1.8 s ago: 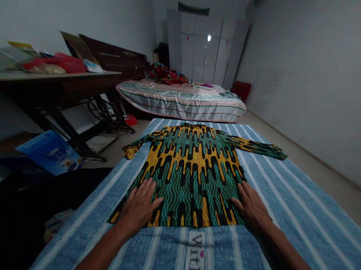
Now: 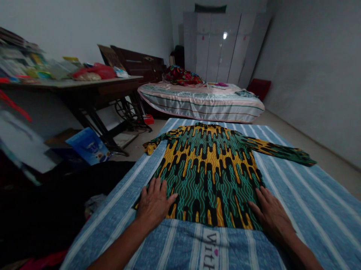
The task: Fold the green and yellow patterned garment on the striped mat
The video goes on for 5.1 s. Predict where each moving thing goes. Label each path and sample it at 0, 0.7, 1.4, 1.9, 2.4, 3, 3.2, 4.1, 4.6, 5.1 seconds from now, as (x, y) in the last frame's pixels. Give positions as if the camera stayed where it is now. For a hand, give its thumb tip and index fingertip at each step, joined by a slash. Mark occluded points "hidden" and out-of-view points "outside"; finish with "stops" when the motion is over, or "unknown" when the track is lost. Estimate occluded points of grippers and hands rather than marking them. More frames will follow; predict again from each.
green and yellow patterned long-sleeve shirt: (206, 163) (206, 163) (206, 163) (206, 163) (206, 163) (206, 163) (205, 169) (201, 169) stops
left hand: (174, 194)/(166, 183) (171, 198)/(163, 188) (169, 196)/(161, 194) (168, 198)/(162, 196) (161, 201)/(160, 200) (152, 184)/(149, 184) (156, 185)/(151, 182) (155, 189)/(147, 192) (148, 193)/(147, 191) (147, 193)/(144, 193)
right hand: (251, 203)/(256, 191) (250, 203)/(255, 190) (251, 204)/(255, 192) (252, 205)/(255, 192) (252, 205)/(256, 192) (241, 204)/(244, 193) (189, 215)/(186, 204) (148, 209)/(147, 209) (144, 217)/(148, 202) (152, 207)/(150, 208)

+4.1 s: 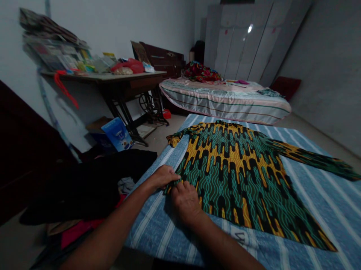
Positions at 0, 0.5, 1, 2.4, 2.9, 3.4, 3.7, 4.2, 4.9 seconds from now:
green and yellow patterned long-sleeve shirt: (230, 164) (230, 165) (230, 164) (228, 161) (229, 161) (230, 160) (229, 160) (229, 156) (225, 157)
left hand: (181, 177)/(174, 179) (176, 179)/(174, 177) (176, 179)/(172, 179) (181, 164)/(178, 167) (182, 166)/(178, 165) (181, 167)/(179, 165) (180, 167)/(177, 166) (182, 165)/(175, 165) (180, 160)/(179, 163)
right hand: (175, 194)/(174, 194) (173, 200)/(176, 188) (179, 192)/(177, 194) (177, 191)/(177, 195) (176, 192)/(177, 195) (175, 193)/(177, 195) (173, 193)/(175, 196) (172, 195)/(177, 195) (291, 184)/(294, 189)

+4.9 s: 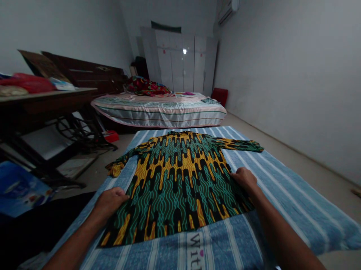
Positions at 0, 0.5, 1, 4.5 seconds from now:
left hand: (126, 196)/(124, 200) (128, 198)/(124, 195) (130, 200)/(127, 200) (114, 230)/(109, 234)

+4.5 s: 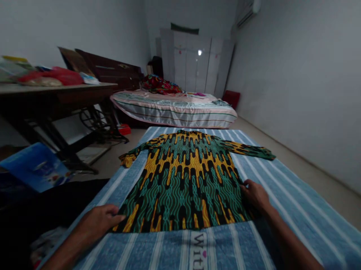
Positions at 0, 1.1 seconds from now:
right hand: (246, 185)/(248, 186) (253, 190)/(253, 193)

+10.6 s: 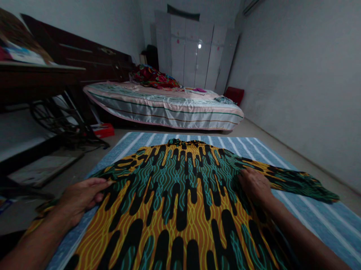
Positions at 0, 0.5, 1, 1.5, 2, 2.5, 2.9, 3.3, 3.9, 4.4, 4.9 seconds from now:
green and yellow patterned long-sleeve shirt: (182, 214) (183, 214) (182, 214) (183, 211) (183, 211) (183, 211) (183, 211) (183, 211) (185, 209) stops
right hand: (242, 177)/(244, 179) (241, 173)/(240, 175) (241, 172)/(240, 175) (240, 172)/(238, 172) (240, 171)/(238, 173) (242, 170)/(242, 172) (209, 169)/(205, 169) (209, 164)/(208, 165) (223, 152)/(226, 152) (222, 154)/(225, 155) (226, 149)/(228, 148)

